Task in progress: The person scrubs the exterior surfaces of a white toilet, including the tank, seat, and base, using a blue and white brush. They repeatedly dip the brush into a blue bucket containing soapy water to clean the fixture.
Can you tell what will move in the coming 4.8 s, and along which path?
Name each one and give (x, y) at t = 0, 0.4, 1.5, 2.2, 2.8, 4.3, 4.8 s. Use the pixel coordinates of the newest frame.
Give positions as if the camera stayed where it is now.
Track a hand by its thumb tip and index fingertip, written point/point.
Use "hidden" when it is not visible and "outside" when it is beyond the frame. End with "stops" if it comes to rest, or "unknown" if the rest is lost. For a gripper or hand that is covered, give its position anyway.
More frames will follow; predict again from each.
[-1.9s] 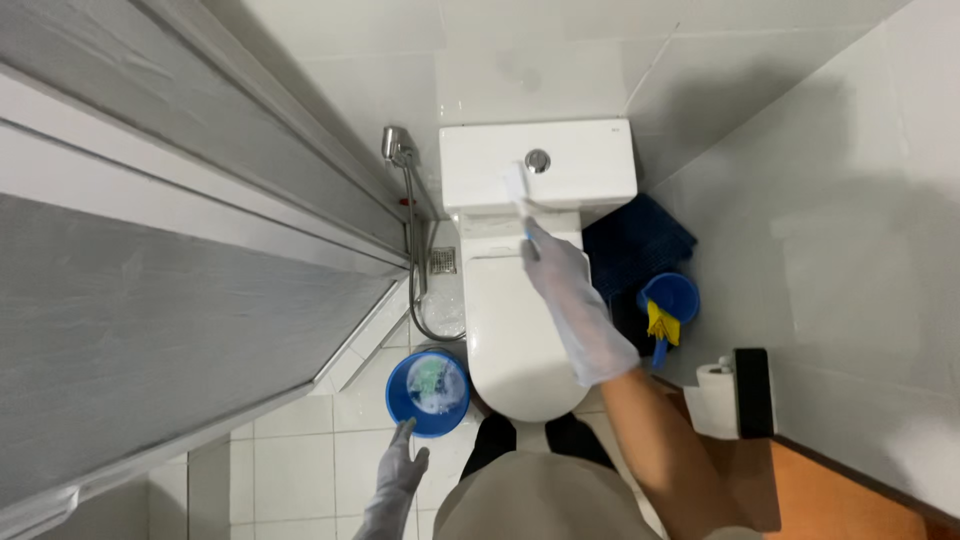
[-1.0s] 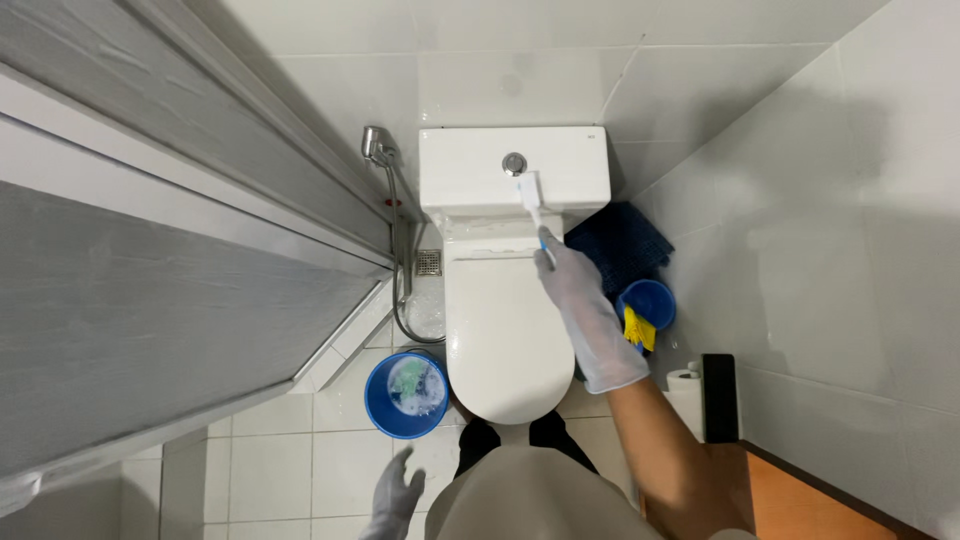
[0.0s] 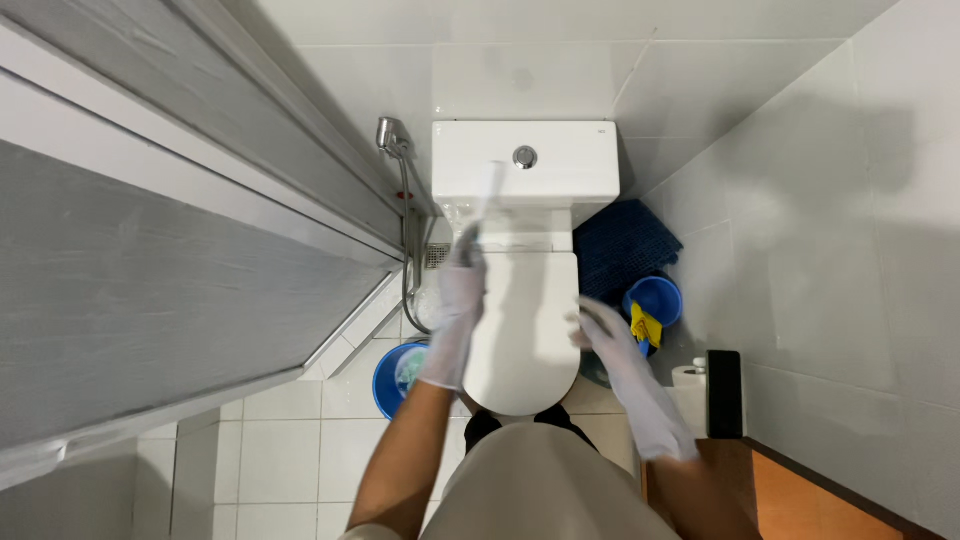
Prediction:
blue and white scrub brush: (485, 207) (499, 214) (437, 204) (433, 174) (437, 178) (450, 170) (453, 174)
left hand: (473, 248)/(474, 227) (494, 253)/(495, 227) (430, 252)/(425, 212) (417, 202)/(429, 186) (425, 209)/(435, 193) (443, 205)/(451, 193) (446, 209)/(453, 191)
right hand: (582, 315)/(579, 301) (582, 369)/(579, 353) (593, 378)/(589, 366) (600, 376)/(598, 366) stops

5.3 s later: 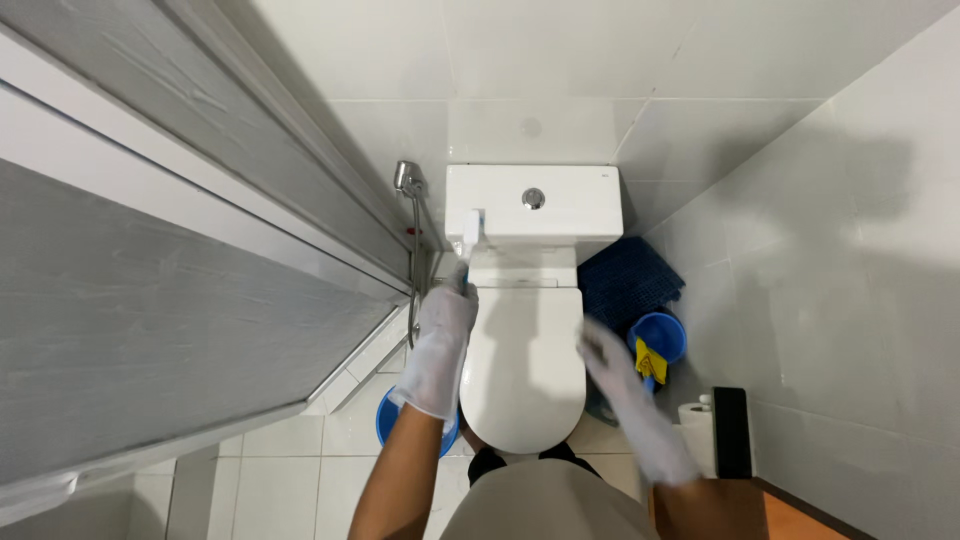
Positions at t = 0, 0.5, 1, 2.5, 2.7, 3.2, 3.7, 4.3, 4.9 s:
blue and white scrub brush: (466, 252) (476, 219) (473, 230) (490, 225) (487, 246) (480, 191) (469, 190) (461, 187) (521, 190)
left hand: (471, 282)/(465, 281) (475, 249)/(476, 232) (468, 259)/(469, 247) (479, 271)/(478, 257) (481, 285)/(477, 262) (479, 214)/(477, 221) (468, 212)/(463, 206) (463, 211)/(460, 222) (516, 205)/(514, 221)
right hand: (578, 346)/(585, 323) (576, 254)/(588, 215) (583, 263)/(588, 222) (588, 258)/(587, 218) stops

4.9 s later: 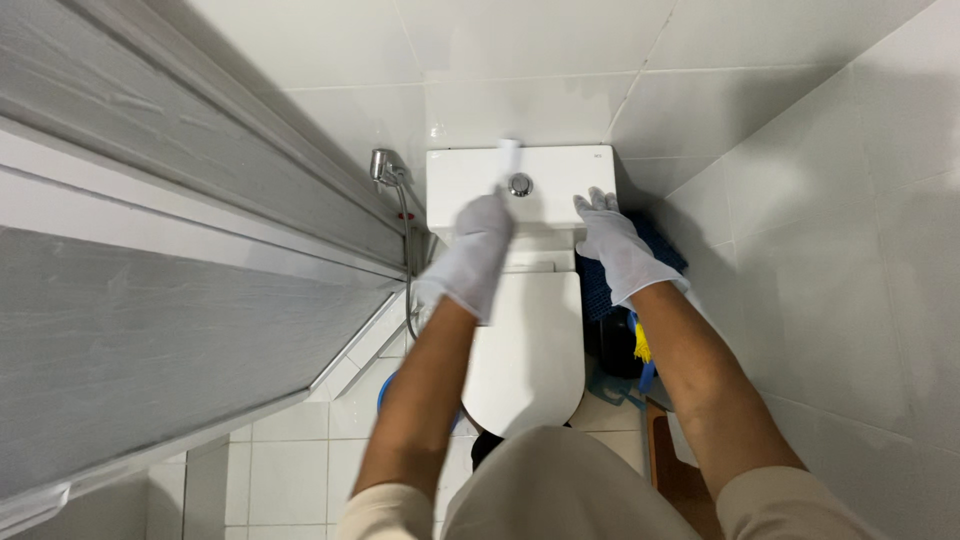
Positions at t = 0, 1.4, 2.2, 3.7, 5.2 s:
blue and white scrub brush: (502, 179) (439, 215) (430, 230) (433, 224) (596, 226)
left hand: (498, 196)/(497, 211) (438, 249)/(435, 263) (439, 258)/(435, 278) (433, 244)/(434, 250) (452, 251)/(459, 217)
right hand: (580, 245)/(577, 201) (578, 245)/(576, 198) (579, 244)/(575, 198) (578, 241)/(574, 195) (606, 263)/(606, 238)

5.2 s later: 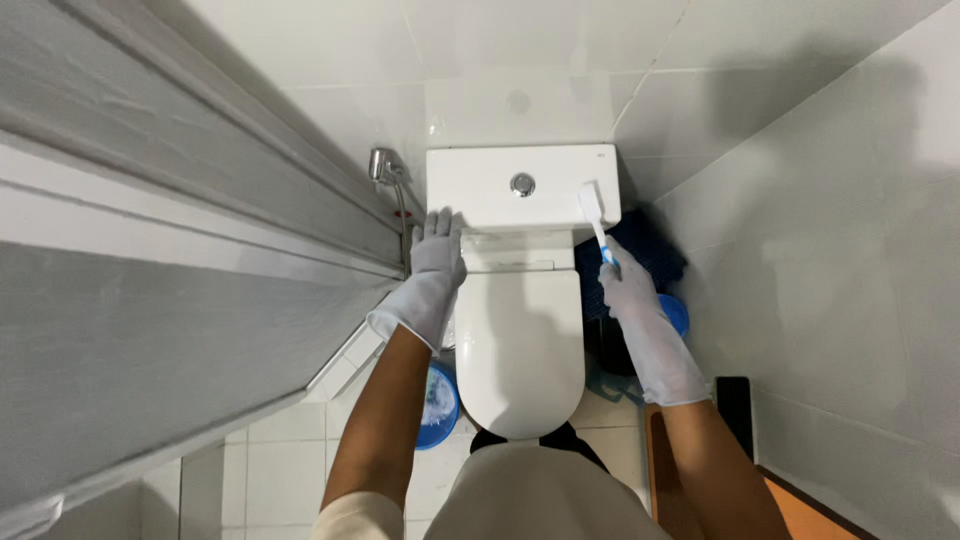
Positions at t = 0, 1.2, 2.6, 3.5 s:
blue and white scrub brush: (598, 228) (541, 228) (627, 239) (609, 239)
left hand: (453, 253)/(459, 218) (465, 271)/(458, 216) stops
right hand: (609, 265)/(609, 240) (546, 264)/(543, 268) (637, 261)/(635, 256) (616, 263)/(612, 265)

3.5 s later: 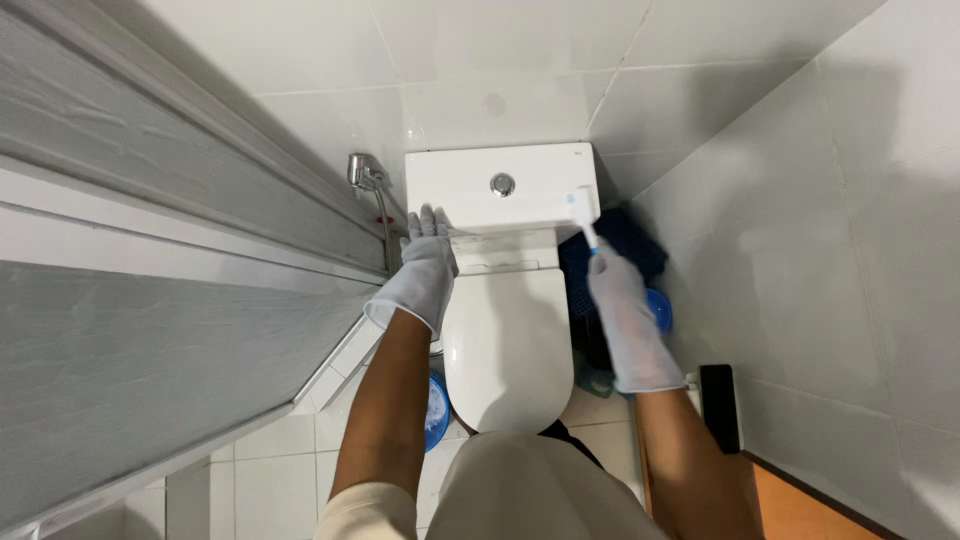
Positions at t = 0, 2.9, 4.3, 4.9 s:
blue and white scrub brush: (590, 234) (595, 194) (506, 178) (609, 226)
left hand: (446, 267)/(439, 215) (448, 228)/(437, 202) (444, 256)/(442, 210) (446, 257)/(439, 207)
right hand: (598, 257)/(594, 260) (594, 212)/(593, 209) (520, 195)/(525, 205) (612, 237)/(611, 237)

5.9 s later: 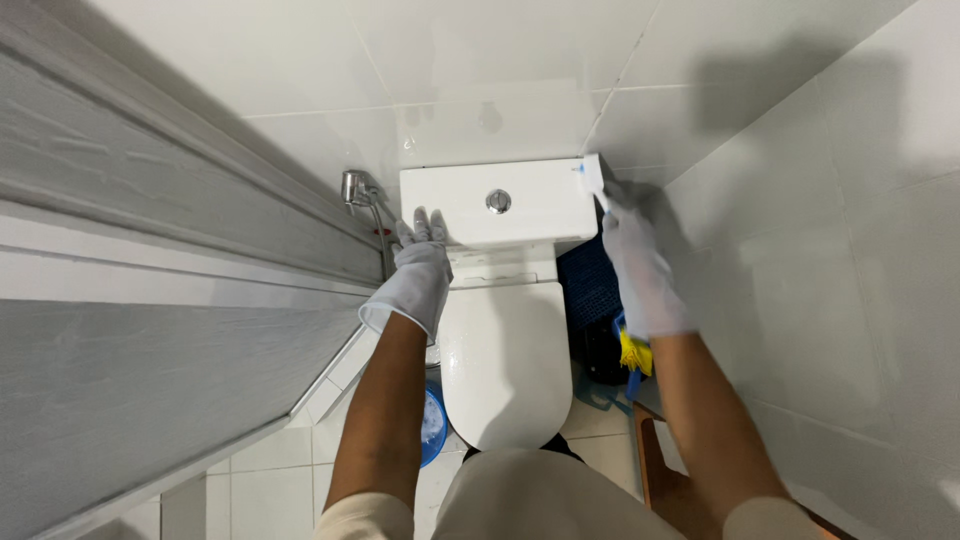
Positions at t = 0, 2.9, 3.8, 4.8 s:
blue and white scrub brush: (602, 197) (569, 282) (460, 286) (428, 293)
right hand: (603, 215)/(602, 215) (560, 293)/(552, 294) (460, 305)/(453, 308) (541, 340)/(542, 332)

